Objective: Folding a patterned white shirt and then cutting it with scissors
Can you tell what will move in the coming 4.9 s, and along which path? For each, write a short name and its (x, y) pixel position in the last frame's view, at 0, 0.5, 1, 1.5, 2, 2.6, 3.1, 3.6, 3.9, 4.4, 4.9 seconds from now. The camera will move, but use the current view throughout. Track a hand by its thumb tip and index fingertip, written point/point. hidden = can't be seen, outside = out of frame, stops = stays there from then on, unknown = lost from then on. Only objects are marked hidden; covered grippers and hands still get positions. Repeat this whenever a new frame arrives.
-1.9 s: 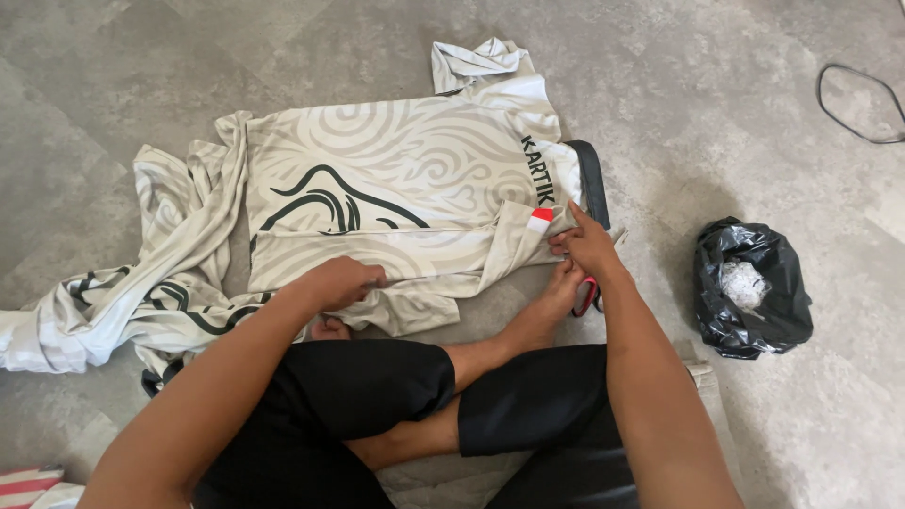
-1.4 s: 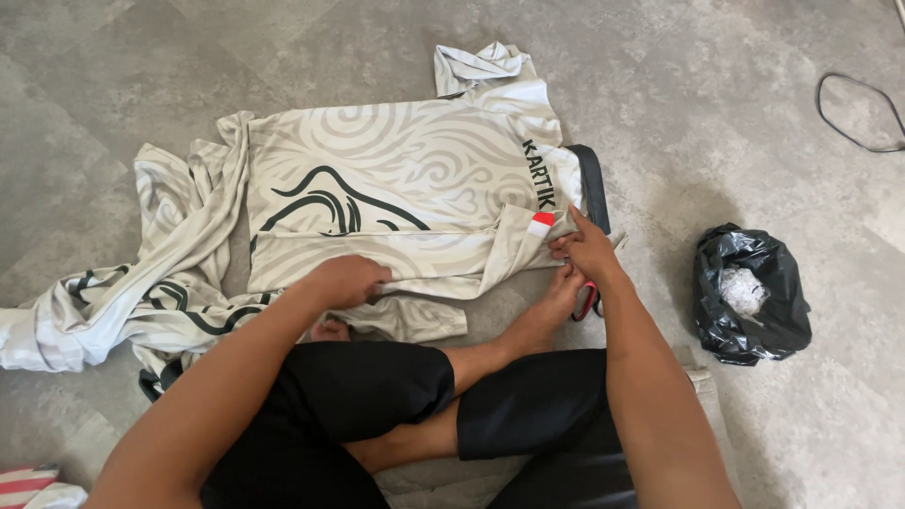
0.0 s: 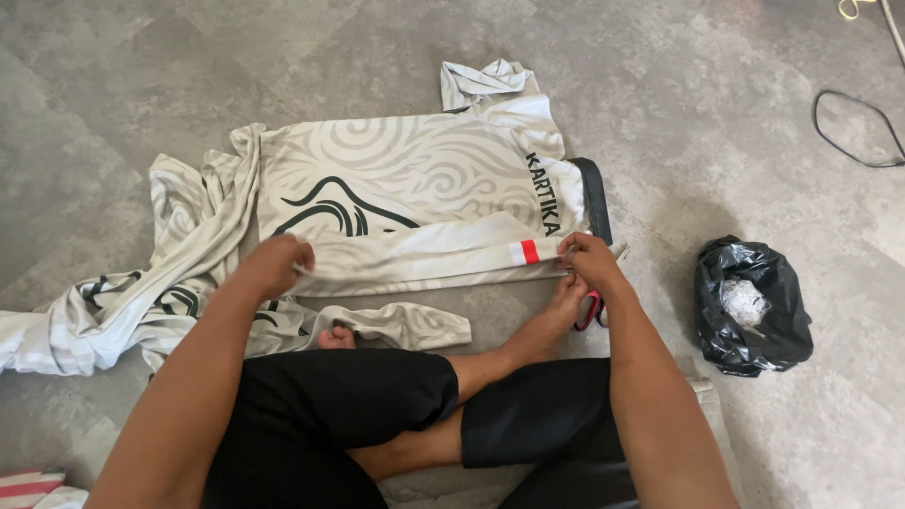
left hand: (298, 277)/(304, 270) (331, 289)/(332, 277) (317, 293)/(317, 284) (321, 295)/(319, 286) (324, 292)/(320, 286) (338, 289)/(326, 281) (434, 256)/(437, 234) (505, 213)/(503, 210) (509, 212)/(501, 196) (446, 296)/(457, 251) (284, 274)/(271, 250)
right hand: (558, 262)/(552, 256) (559, 259)/(562, 248) (570, 254)/(572, 248) (568, 256)/(561, 243) (580, 268)/(575, 264) (602, 263)/(590, 258) (585, 259)/(603, 247) (591, 262)/(598, 253) (600, 254)/(602, 251) (592, 272)/(598, 256) (596, 260)/(591, 251)

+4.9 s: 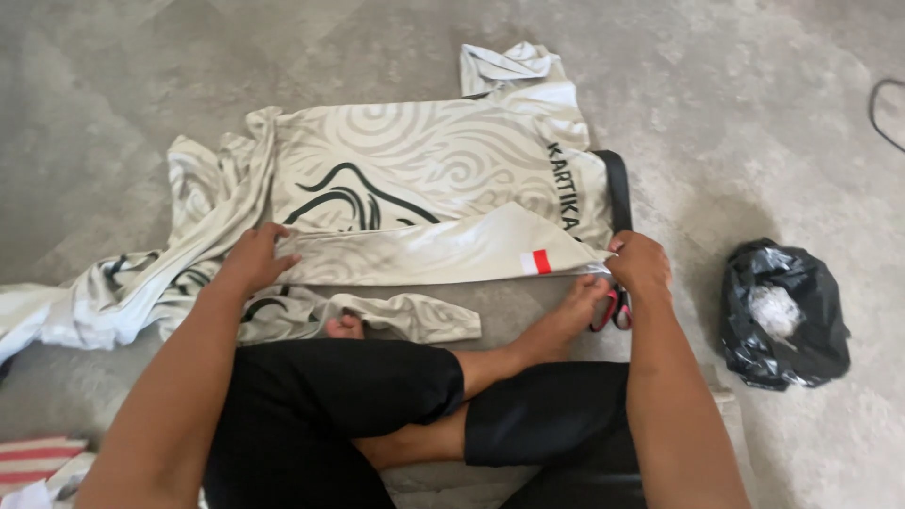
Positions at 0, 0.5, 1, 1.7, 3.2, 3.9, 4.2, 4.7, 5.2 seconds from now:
left hand: (295, 258)/(283, 234) (302, 255)/(297, 236) (303, 247)/(279, 226) (287, 255)/(277, 254) (296, 270)/(262, 263) (323, 272)/(282, 236) (305, 245)/(286, 237) (290, 239)/(307, 236) (330, 229)/(332, 213)
right hand: (615, 257)/(611, 247) (606, 267)/(607, 254) (602, 270)/(616, 259) (620, 264)/(612, 256) (596, 264)/(617, 258) (619, 262)/(651, 252) (587, 250)/(598, 247) (579, 252)/(576, 253) (651, 308)/(657, 308)

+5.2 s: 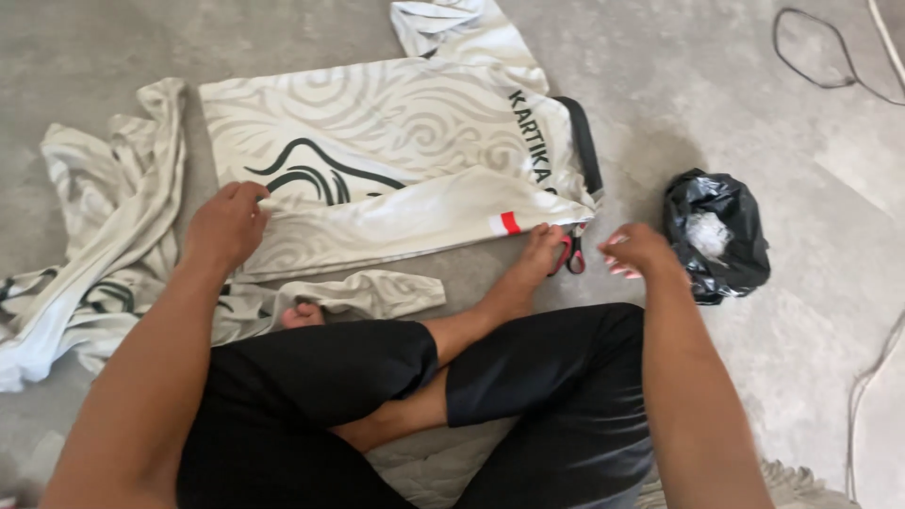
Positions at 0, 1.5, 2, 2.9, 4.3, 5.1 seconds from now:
white patterned long-sleeve shirt with KARTIKA lettering: (400, 156) (399, 158) (396, 160) (385, 160) stops
red and black scissors: (573, 245) (597, 247) (602, 175) (327, 270) (300, 264) (298, 266)
left hand: (262, 214)/(261, 196) (219, 226)/(224, 214) (221, 231)/(234, 225) (221, 228)/(226, 227) (242, 225)/(227, 202) (240, 224)/(223, 202)
right hand: (602, 249)/(606, 248) (588, 242)/(597, 247) (584, 206)/(611, 167) (320, 290)/(318, 277) (293, 271)/(283, 285) (295, 268)/(282, 287)

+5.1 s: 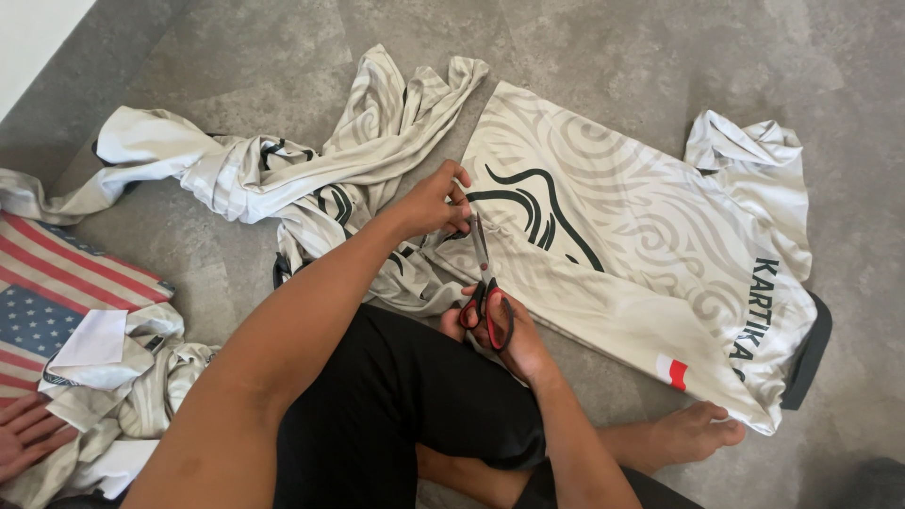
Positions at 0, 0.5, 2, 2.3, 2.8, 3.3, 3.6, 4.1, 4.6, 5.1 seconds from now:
red and black scissors: (486, 280) (489, 278) (496, 278) (490, 279) (488, 276) (473, 264) (478, 264) (475, 260) stops
left hand: (468, 213)/(468, 186) (465, 217)/(473, 205) (457, 201)/(464, 201) stops
right hand: (497, 288)/(465, 289) (495, 286)/(467, 289) (498, 288)/(476, 291) (494, 289)/(471, 293) (489, 284)/(467, 288) (481, 270)/(456, 280) (494, 266)/(458, 279) (485, 266)/(454, 277) stops

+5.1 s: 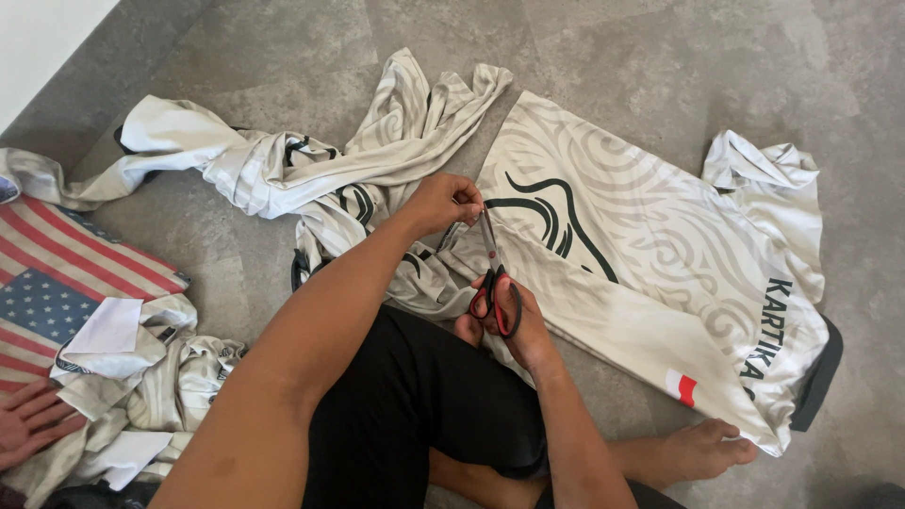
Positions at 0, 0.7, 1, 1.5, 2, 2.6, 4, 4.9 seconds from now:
red and black scissors: (493, 266) (520, 267) (497, 295) (478, 287) (481, 291) (477, 288) stops
left hand: (480, 212)/(481, 206) (478, 206)/(480, 204) (470, 206)/(470, 204) (472, 206)/(473, 203) (467, 195)/(467, 193) (475, 206)/(476, 203) stops
right hand: (505, 273)/(475, 283) (539, 274)/(495, 276) (505, 296)/(485, 309) (481, 323)/(493, 291) (483, 321)/(495, 297) (480, 313)/(491, 287) stops

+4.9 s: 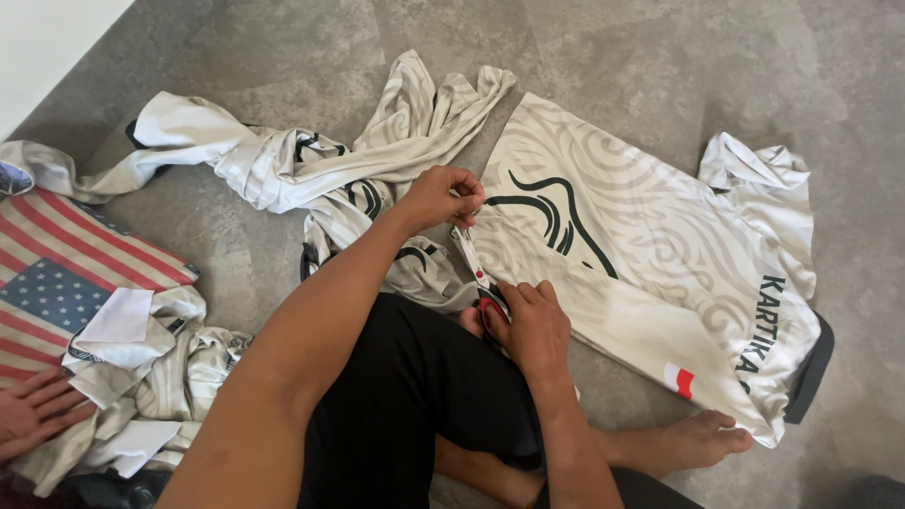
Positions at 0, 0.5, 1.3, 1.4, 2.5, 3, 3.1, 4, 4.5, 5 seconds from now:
white patterned long-sleeve shirt with KARTIKA lettering: (641, 253) (641, 252) (641, 253) (641, 253) (641, 253) (641, 253) (641, 253) (641, 253) (648, 277) (632, 268)
red and black scissors: (482, 281) (483, 284) (486, 284) (491, 285) outside outside outside outside outside hidden
left hand: (481, 201)/(482, 196) (478, 194)/(478, 191) (472, 186)/(473, 181) (472, 185)/(472, 181) outside/(852, 508) outside outside (579, 322)/(597, 287) (520, 287)/(503, 247) (487, 270)/(474, 255)
right hand: (486, 309)/(498, 287) (486, 314)/(501, 288) (489, 311)/(501, 294) (489, 315)/(511, 289) outside outside outside outside outside (795, 437)/(791, 441)

